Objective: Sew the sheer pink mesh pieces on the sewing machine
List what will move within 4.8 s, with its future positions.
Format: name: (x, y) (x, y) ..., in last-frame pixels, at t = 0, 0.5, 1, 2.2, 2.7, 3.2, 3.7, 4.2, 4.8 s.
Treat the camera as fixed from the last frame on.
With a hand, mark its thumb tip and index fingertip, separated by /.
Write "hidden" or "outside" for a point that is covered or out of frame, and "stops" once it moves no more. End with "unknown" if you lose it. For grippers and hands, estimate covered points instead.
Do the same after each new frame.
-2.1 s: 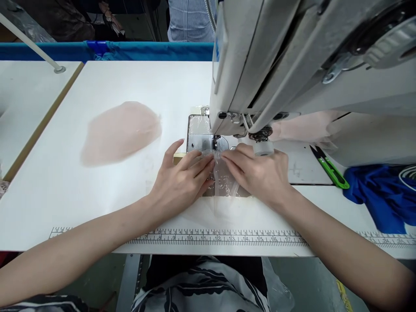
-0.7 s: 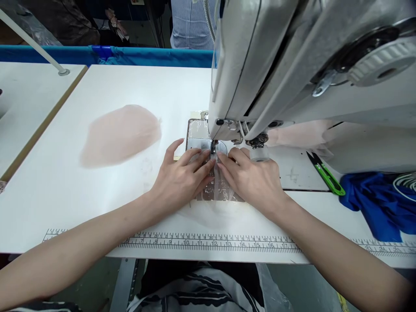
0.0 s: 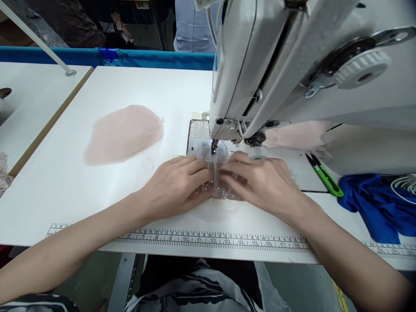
sheer pink mesh piece: (216, 180) (216, 178) (218, 159) (214, 175) (214, 171) (213, 160) (212, 160) (213, 162) (212, 155)
left hand: (213, 189)/(210, 179) (195, 172)/(204, 183) (211, 162)/(197, 173) (208, 188)/(211, 182) (204, 186)/(213, 180) (203, 169)/(216, 161) (207, 173)/(218, 167) (203, 179)/(217, 171) (203, 167)/(215, 162)
right hand: (226, 173)/(223, 172) (226, 188)/(229, 188) (235, 156)/(225, 156) (223, 183)/(223, 191) (228, 178)/(223, 187) (225, 164)/(219, 168) (226, 166)/(221, 170) (229, 169)/(222, 174) (228, 163)/(219, 165)

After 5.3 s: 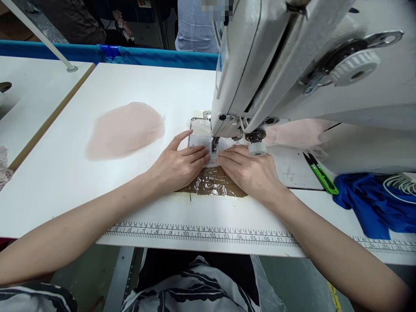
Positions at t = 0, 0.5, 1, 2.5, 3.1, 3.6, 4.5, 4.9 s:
sheer pink mesh piece: (213, 151) (212, 149) (212, 148) (211, 147) (208, 164) (204, 166) (213, 169) (214, 170)
left hand: (203, 164)/(214, 161) (204, 158)/(213, 156) (205, 156)/(214, 155) (204, 157)/(216, 154) (209, 168)/(203, 154) (204, 161)/(210, 158) (215, 179)/(217, 156) (216, 179)/(217, 156)

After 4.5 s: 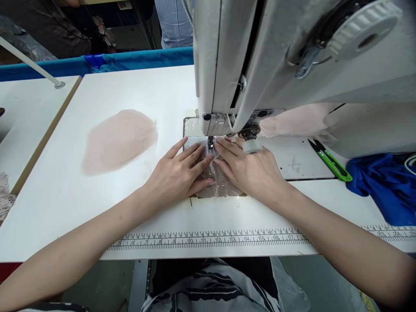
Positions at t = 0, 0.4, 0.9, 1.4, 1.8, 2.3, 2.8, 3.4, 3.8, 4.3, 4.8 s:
sheer pink mesh piece: (211, 171) (212, 171) (213, 171) (212, 172) (210, 168) (207, 165) (211, 159) (209, 170) (209, 170) (210, 170) (210, 165)
left hand: (214, 181)/(214, 157) (216, 181)/(214, 156) (215, 180)/(215, 155) (211, 195)/(213, 168) (207, 174)/(209, 169) (202, 169)/(213, 158) (212, 164)/(211, 165) (203, 172)/(214, 164) (201, 175)/(214, 166) (202, 174)/(213, 164) (204, 171)/(212, 160)
right hand: (219, 157)/(216, 150) (220, 155)/(217, 147) (220, 156)/(218, 148) (221, 166)/(220, 163) (220, 173)/(217, 170) (223, 171)/(218, 178) (219, 155)/(217, 159) (223, 173)/(219, 182) (222, 172)/(217, 181) (223, 170)/(219, 179) (226, 166)/(220, 174)

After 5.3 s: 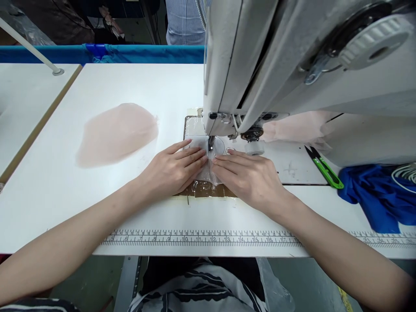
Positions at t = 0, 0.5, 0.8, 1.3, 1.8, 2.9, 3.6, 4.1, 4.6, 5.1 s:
sheer pink mesh piece: (209, 159) (208, 154) (209, 152) (209, 151) (208, 144) (207, 143) (191, 192) (189, 186) (192, 183) (195, 184)
left hand: (201, 169)/(210, 159) (200, 169)/(210, 162) (205, 174)/(212, 162) (205, 175)/(209, 162) (205, 168)/(209, 152) (202, 155)/(204, 141) (203, 170)/(196, 172) (207, 178)/(204, 170) (197, 169)/(202, 173) (206, 173)/(204, 170)
right hand: (223, 166)/(215, 168) (220, 166)/(213, 165) (221, 165)/(215, 162) (217, 169)/(215, 164) (215, 162)/(215, 155) (221, 157)/(219, 148) (215, 164)/(215, 166) (207, 172)/(207, 177) (209, 181)/(213, 173) (213, 172)/(214, 175)

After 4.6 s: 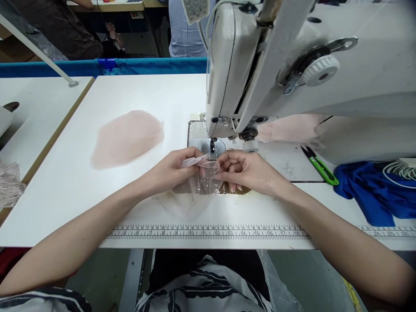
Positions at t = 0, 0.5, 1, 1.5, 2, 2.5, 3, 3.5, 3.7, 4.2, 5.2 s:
sheer pink mesh piece: (197, 180) (200, 181) (200, 178) (200, 178) (200, 178) (200, 177) (201, 178) (201, 180) (201, 185) (200, 184) (200, 170)
left hand: (202, 167)/(205, 171) (210, 171)/(208, 168) (203, 164)/(208, 165) (204, 164)/(207, 165) (204, 164)/(208, 166) (202, 163)/(207, 165) (204, 165)/(208, 165) (213, 173)/(210, 167) (214, 176)/(216, 169) (208, 184)/(210, 188) (211, 180)/(218, 172)
right hand: (212, 178)/(216, 172) (216, 170)/(217, 172) (218, 168)/(214, 167) (218, 168)/(212, 166) (218, 171)/(212, 167) (218, 170)/(213, 166) (218, 171)/(212, 169) (221, 176)/(216, 179) (222, 186)/(218, 186) (219, 183)/(217, 191) (215, 157)/(216, 163)

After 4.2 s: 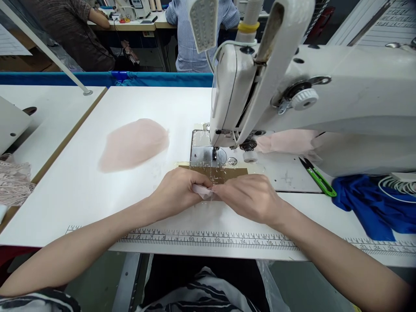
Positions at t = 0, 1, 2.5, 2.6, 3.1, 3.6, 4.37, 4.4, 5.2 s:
sheer pink mesh piece: (202, 191) (202, 177) (206, 178) (207, 178) (209, 177) stops
left hand: (209, 190)/(212, 194) (212, 186)/(219, 179) (215, 179)/(219, 168) (215, 179)/(218, 168) (216, 179)/(218, 167) (217, 176)/(218, 163) (196, 178)/(201, 187) (195, 176)/(202, 184) (215, 180)/(207, 179)
right hand: (220, 190)/(218, 197) (216, 165)/(218, 170) (231, 171)/(223, 165) (231, 170)/(223, 164) (233, 169)/(223, 163) (233, 167)/(224, 160) (221, 180)/(223, 181) (221, 179)/(223, 180) (231, 171)/(225, 177)

